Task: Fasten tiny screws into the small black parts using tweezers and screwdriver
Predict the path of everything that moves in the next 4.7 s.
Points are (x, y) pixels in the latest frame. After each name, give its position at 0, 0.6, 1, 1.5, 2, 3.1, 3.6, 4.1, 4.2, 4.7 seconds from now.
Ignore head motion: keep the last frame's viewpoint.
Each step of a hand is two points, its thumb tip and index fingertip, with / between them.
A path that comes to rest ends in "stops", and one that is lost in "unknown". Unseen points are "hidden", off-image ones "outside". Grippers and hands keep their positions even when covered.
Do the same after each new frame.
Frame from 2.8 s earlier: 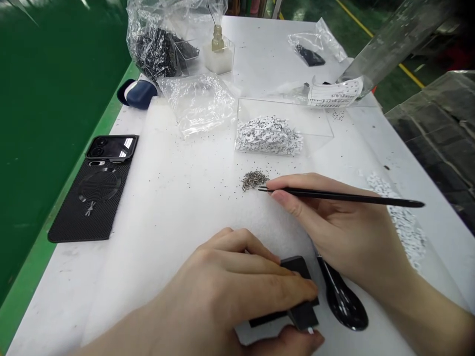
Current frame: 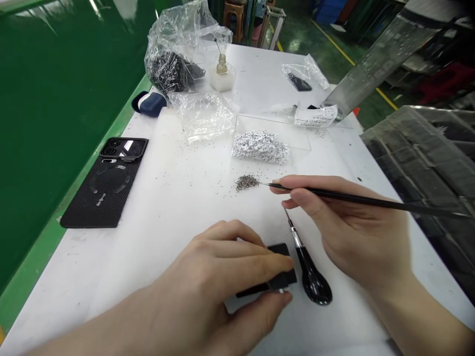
black tweezers: (356, 199) (420, 281) (411, 317) (405, 318) (401, 318) (386, 307) (383, 306) (394, 301) (394, 301) (384, 301)
left hand: (283, 291)/(316, 279) (287, 289)/(300, 285) (287, 290)/(297, 293) (289, 291)/(293, 294) (285, 290)/(296, 280) (288, 291)/(292, 291) (287, 290)/(294, 290) (289, 292)/(297, 288) (289, 291)/(297, 285) (288, 291)/(310, 291)
right hand: (293, 194)/(287, 184) (338, 274)/(338, 283) (328, 292)/(329, 313) (327, 305)/(325, 310) (324, 300)/(327, 315) (329, 300)/(325, 309) (328, 297)/(326, 310) (325, 292)/(325, 302) (325, 292)/(324, 297) (328, 291)/(326, 304)

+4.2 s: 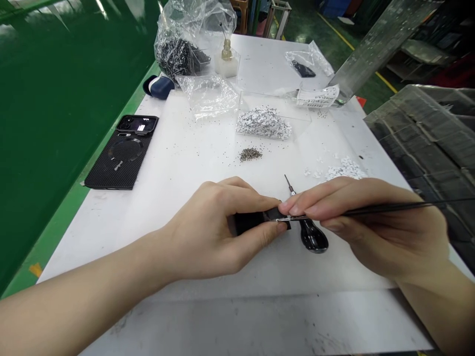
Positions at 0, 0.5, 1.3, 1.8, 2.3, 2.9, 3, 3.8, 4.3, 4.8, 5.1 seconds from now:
black tweezers: (367, 210) (360, 213) (370, 200) (373, 205) (365, 208) (360, 211) (363, 212) (405, 159) (314, 155) (312, 159) (312, 160)
left hand: (282, 228)/(290, 227) (281, 228)/(301, 228) (281, 228)/(287, 229) (282, 227)/(289, 228) (281, 228)/(293, 226) (284, 227)/(292, 230) (284, 227)/(292, 230) (280, 225)/(297, 219) (278, 223)/(282, 231) (296, 228)/(305, 222) (280, 226)/(289, 222)
right hand: (314, 224)/(309, 213) (317, 225)/(311, 217) (316, 219)/(312, 213) (312, 222)/(311, 216) (313, 222)/(310, 216) (313, 223)/(309, 218) (314, 222)/(308, 219) (318, 166)/(309, 159) (272, 160)/(265, 153) (269, 161)/(261, 154) (271, 163)/(262, 156)

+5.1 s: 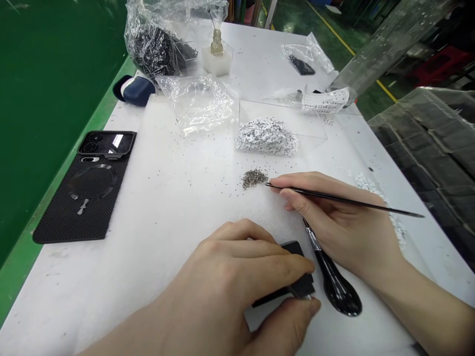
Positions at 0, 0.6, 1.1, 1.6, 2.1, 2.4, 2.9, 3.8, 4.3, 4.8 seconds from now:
black tweezers: (344, 201) (345, 198) (344, 199) (345, 198) hidden outside outside outside outside outside
left hand: (314, 303)/(325, 294) (314, 303)/(320, 310) (314, 301)/(326, 301) (313, 305)/(314, 308) (315, 305)/(327, 316) (314, 303)/(310, 321) (318, 306)/(322, 309) (313, 302)/(325, 301) (316, 301)/(324, 297) (315, 302)/(320, 301)
right hand: (285, 195)/(274, 188) (286, 194)/(277, 187) (286, 194)/(276, 187) (284, 195)/(274, 188) (415, 292)/(412, 313) (362, 308)/(383, 338) (359, 319)/(377, 348) unknown

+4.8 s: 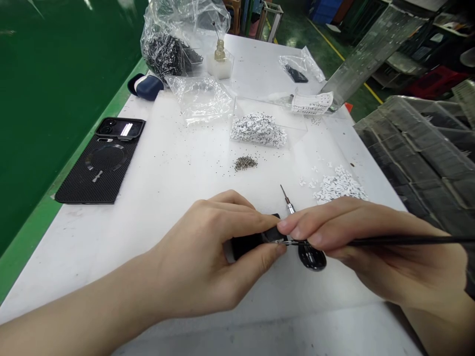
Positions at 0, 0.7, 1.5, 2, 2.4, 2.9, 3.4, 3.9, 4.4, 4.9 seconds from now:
black tweezers: (380, 240) (381, 245) (377, 232) (387, 237) (352, 230) (344, 231) (338, 233) stops
screwdriver with black bulb handle: (303, 242) (303, 242) (303, 242) (303, 242) (303, 242) (302, 229) (347, 226) (318, 215) (319, 217) (346, 214)
left hand: (281, 246)/(287, 250) (283, 248)/(297, 247) (283, 248)/(301, 244) (284, 247)/(309, 246) (280, 247)/(302, 238) (284, 249)/(294, 236) (280, 249)/(296, 245) (281, 251)/(298, 245) (280, 250)/(304, 246) (281, 250)/(304, 249)
right hand: (316, 252)/(309, 248) (318, 255)/(306, 253) (320, 245)/(316, 242) (317, 248)/(311, 250) (332, 208)/(305, 213) (297, 223)/(275, 202) (355, 224)/(393, 210) (322, 204)/(337, 198) (323, 207)/(338, 202) (328, 212)/(346, 209)

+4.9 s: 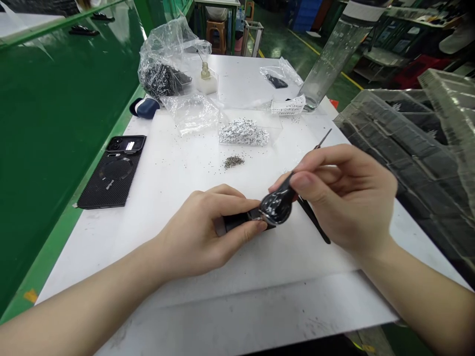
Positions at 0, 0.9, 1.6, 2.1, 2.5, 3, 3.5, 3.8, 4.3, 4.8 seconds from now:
screwdriver with black bulb handle: (292, 183) (286, 209) (282, 211) stops
small white plastic part: hidden hidden hidden hidden (315, 148) (276, 196) (261, 208) (253, 215) (255, 226) (261, 223)
left hand: (260, 225)/(279, 222) (256, 206)/(256, 207) (263, 114)/(258, 108) (274, 146)/(267, 144) (256, 222)/(267, 206) (258, 223)/(267, 211) (257, 220)/(264, 213) (258, 220)/(265, 214) (258, 232)/(277, 225) (259, 230)/(279, 214)
right hand: (284, 185)/(294, 180) (279, 203)/(276, 204) (301, 169)/(301, 168) (304, 167)/(304, 168) (323, 145)/(313, 150) (278, 203)/(269, 189) (268, 217)/(254, 219) (266, 212)/(252, 212) (265, 225)/(263, 226) (284, 188)/(297, 177)

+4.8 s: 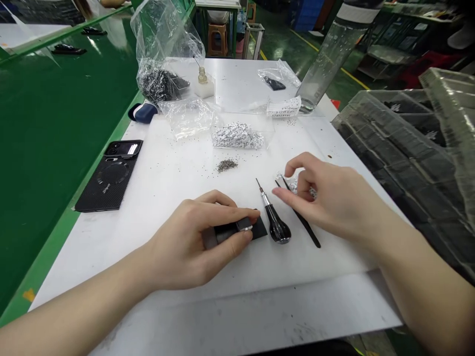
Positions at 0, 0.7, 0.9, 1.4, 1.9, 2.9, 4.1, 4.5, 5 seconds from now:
black tweezers: (299, 214) (380, 196) (411, 109) (259, 162) (261, 164) (304, 137) (312, 205) (310, 204) (303, 204)
left hand: (245, 235)/(267, 218) (247, 232)/(266, 219) (246, 234)/(266, 222) (245, 235)/(265, 223) (242, 238)/(248, 249) (240, 231)/(258, 219) (241, 230)/(243, 246) stops
right hand: (275, 192)/(287, 181) (340, 154)/(340, 154) (386, 116)/(336, 114) (224, 163)/(217, 157) (228, 173)/(224, 169) (259, 156)/(250, 147) (268, 230)/(254, 220) (266, 230)/(254, 220) (269, 226)/(254, 217)

